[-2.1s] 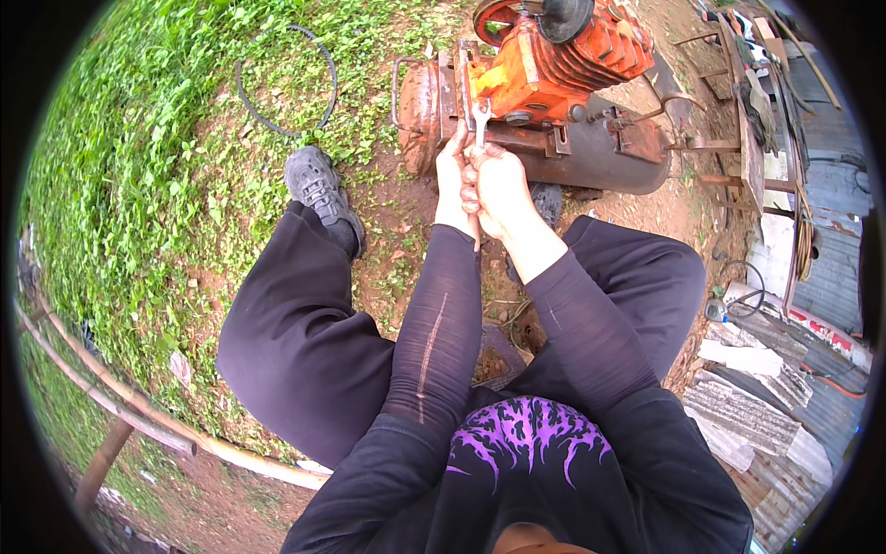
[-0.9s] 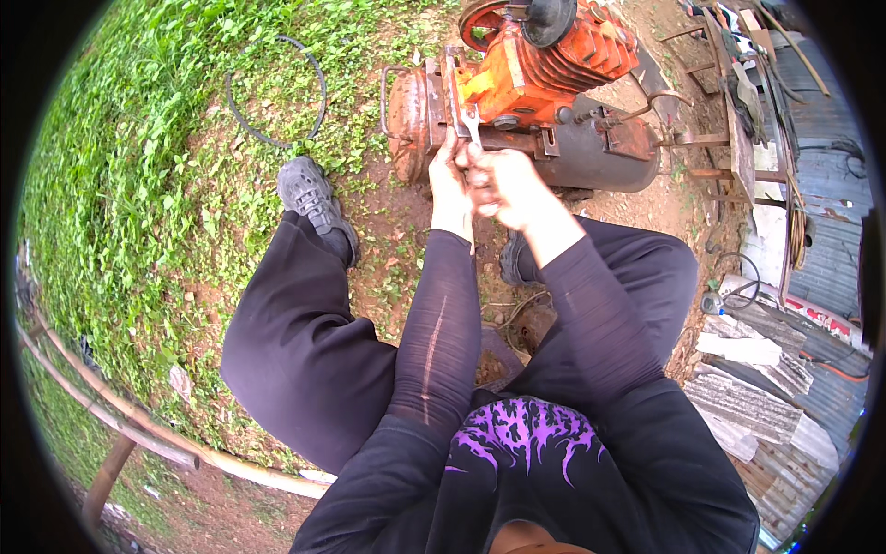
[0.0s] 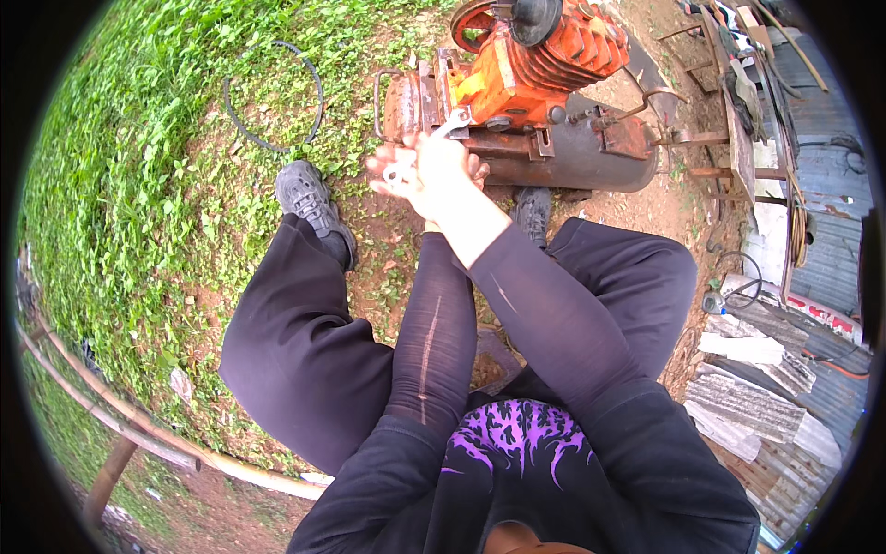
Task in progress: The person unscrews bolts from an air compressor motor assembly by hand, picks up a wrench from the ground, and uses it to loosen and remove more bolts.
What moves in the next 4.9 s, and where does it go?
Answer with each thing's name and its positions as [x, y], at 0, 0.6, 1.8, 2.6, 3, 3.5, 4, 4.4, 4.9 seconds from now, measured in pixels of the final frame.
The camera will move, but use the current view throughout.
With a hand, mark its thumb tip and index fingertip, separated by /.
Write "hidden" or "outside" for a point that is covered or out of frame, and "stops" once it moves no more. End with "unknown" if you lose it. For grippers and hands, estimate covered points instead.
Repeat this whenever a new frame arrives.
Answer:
silver open-end wrench: [436, 136] [476, 148] [496, 146] [481, 147] [437, 157] [437, 151] [486, 144] [434, 138] [497, 160]
left hand: [432, 141]/[447, 155] [448, 136]/[461, 147] [447, 131]/[463, 142] [450, 116]/[467, 124] [444, 148]/[460, 147] [432, 155]/[453, 147] [439, 137]/[451, 156] [440, 159]/[460, 150] [439, 152]/[459, 143]
right hand: [427, 141]/[408, 143] [467, 151]/[451, 158] [505, 153]/[492, 161] [490, 157]/[479, 170] [450, 136]/[423, 148] [437, 153]/[416, 155] [494, 153]/[480, 164] [447, 132]/[429, 134] [489, 168]/[476, 168]

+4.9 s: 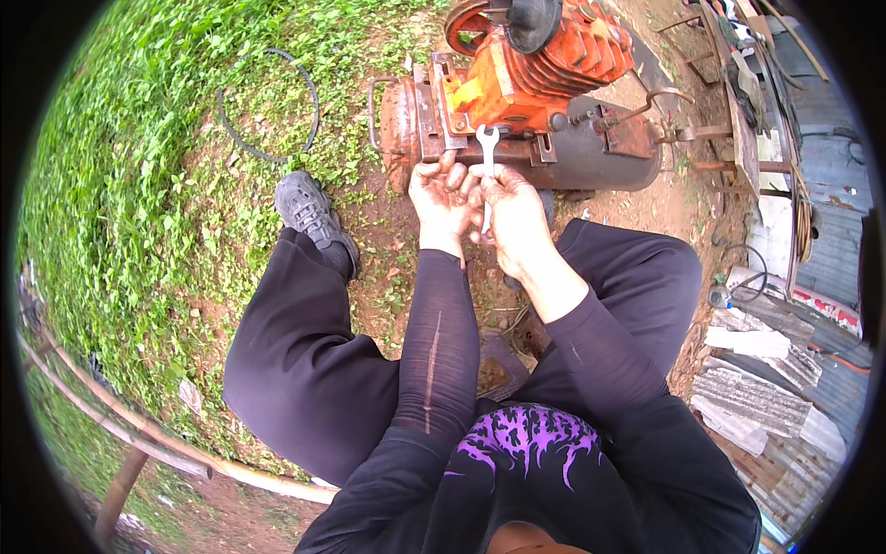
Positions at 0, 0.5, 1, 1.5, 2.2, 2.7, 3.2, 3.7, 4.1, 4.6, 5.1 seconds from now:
silver open-end wrench: [489, 169] [484, 149] [438, 163] [483, 169] [480, 154] [396, 138] [475, 161] [399, 108] [485, 166] [446, 157] [475, 169]
left hand: [430, 161]/[450, 150] [429, 165]/[439, 165] [416, 168]/[428, 165] [409, 137]/[440, 152] [408, 142]/[443, 149] [405, 172]/[436, 152] [402, 145]/[447, 145] [420, 165]/[441, 157] [407, 142]/[442, 156] [399, 150]/[439, 149] [404, 144]/[446, 145]
right hand: [480, 177]/[467, 178] [498, 158]/[490, 169] [444, 169]/[433, 183] [501, 185]/[493, 190] [501, 164]/[491, 173] [382, 173]/[416, 159] [488, 185]/[476, 189] [396, 118]/[372, 108] [501, 181]/[485, 178] [436, 177]/[432, 175] [470, 195]/[459, 195]

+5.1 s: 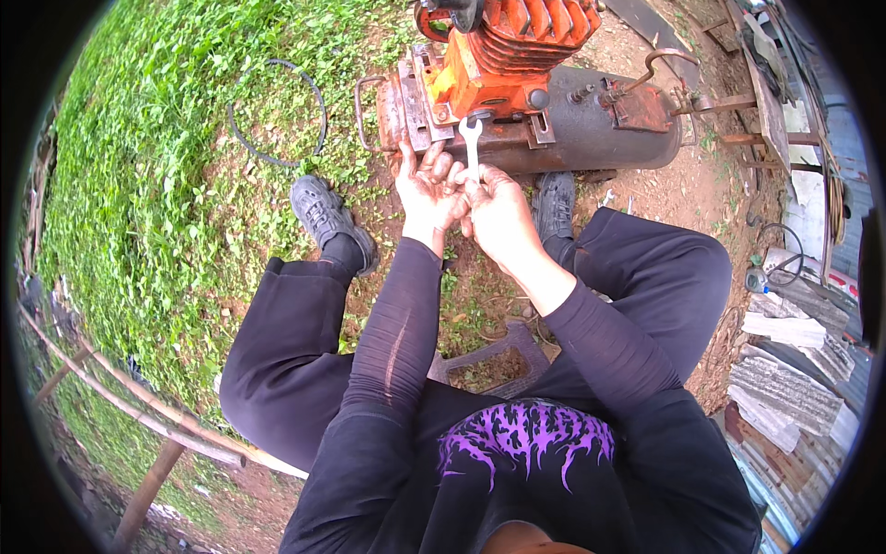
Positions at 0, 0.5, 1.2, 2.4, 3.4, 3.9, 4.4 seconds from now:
silver open-end wrench: [473, 159] [463, 152] [433, 147] [434, 149] [377, 120] [479, 162] [482, 145]
left hand: [402, 140]/[447, 136] [425, 135]/[445, 136] [409, 149]/[436, 157] [412, 152]/[442, 148] [415, 141]/[443, 153] [415, 141]/[452, 148] [280, 222]/[278, 235]
right hand: [469, 186]/[459, 187] [473, 169]/[464, 173] [460, 155]/[431, 159] [424, 155]/[408, 162] [349, 116]/[338, 106] [504, 179]/[497, 185] [509, 157]/[501, 165]

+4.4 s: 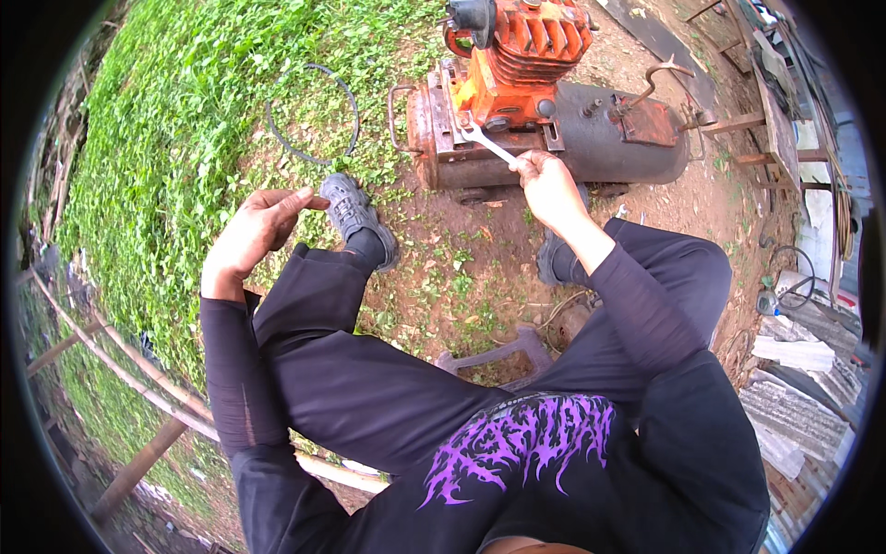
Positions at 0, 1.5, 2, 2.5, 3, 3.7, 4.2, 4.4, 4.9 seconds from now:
silver open-end wrench: [498, 151] [428, 151] [423, 153] [461, 162] [482, 160] [561, 174] outside outside [633, 7]
left hand: [314, 201]/[310, 216] [300, 145]/[298, 163] [407, 48]/[367, 34] [509, 30]/[457, 12] [515, 32]/[442, 20] [515, 25]/[447, 2] outside/[448, 7] outside/[449, 16] outside/[457, 10]
right hand: [522, 163]/[515, 170] [400, 154]/[399, 165] [408, 159]/[405, 173] [458, 179]/[449, 191] [480, 175]/[472, 188] [549, 167]/[535, 183] outside outside outside

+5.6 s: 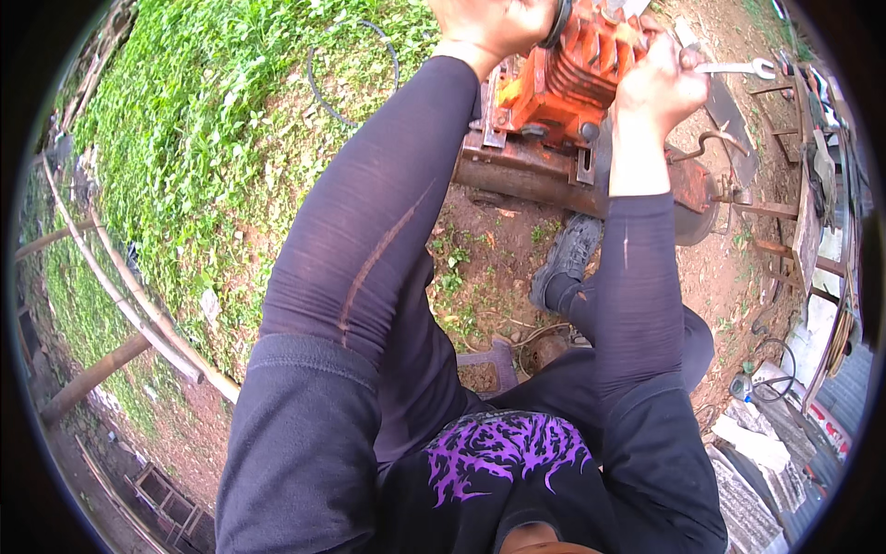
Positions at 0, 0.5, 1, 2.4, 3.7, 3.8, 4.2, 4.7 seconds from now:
silver open-end wrench: [720, 68] [705, 49] [703, 51] [712, 58] hidden hidden hidden [679, 120]
orange finned compressor pump: [568, 76] [576, 72] [573, 70] [578, 79] [569, 72] [570, 73] [573, 76] [532, 69]
left hand: outside outside outside/[533, 3] outside/[534, 0] outside outside outside outside
right hand: [662, 25]/[662, 24] [648, 34]/[654, 43] [645, 37]/[645, 49] [658, 29]/[667, 25] [646, 36]/[669, 47] [646, 36]/[669, 49] [657, 23]/[672, 17] [665, 128]/[662, 159]

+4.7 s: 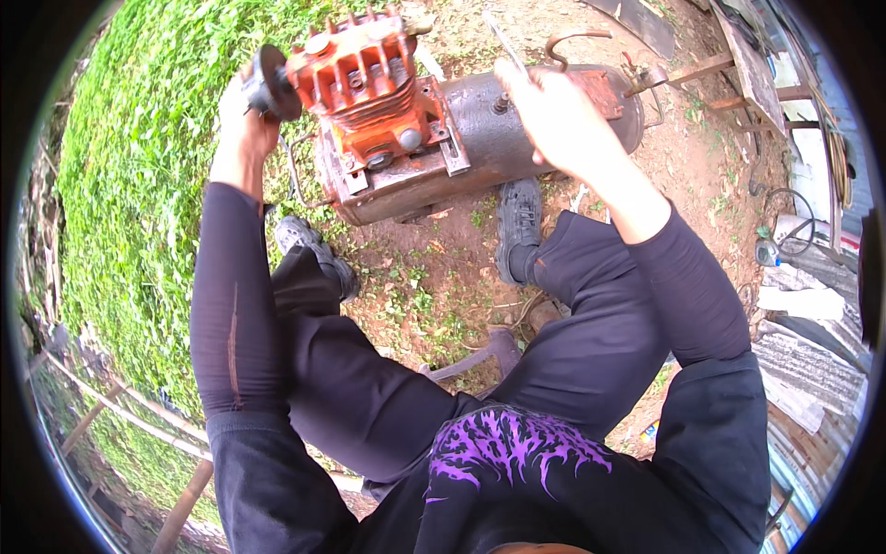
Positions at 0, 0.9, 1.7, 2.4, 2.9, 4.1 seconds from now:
silver open-end wrench: [512, 53] [476, 74] [474, 88] [455, 7] hidden outside
orange finned compressor pump: [365, 91] [367, 121] [352, 121] [355, 90] [357, 90] [380, 86]
left hand: [260, 61]/[277, 62] [353, 186]/[370, 157] [349, 187]/[365, 156] [364, 170]/[367, 147] [364, 176]/[359, 162] [378, 177]/[349, 185]
right hand: [496, 74]/[522, 104] [488, 130]/[489, 120] [471, 132]/[466, 127] [418, 8]/[426, 13] [412, 5]/outside outside

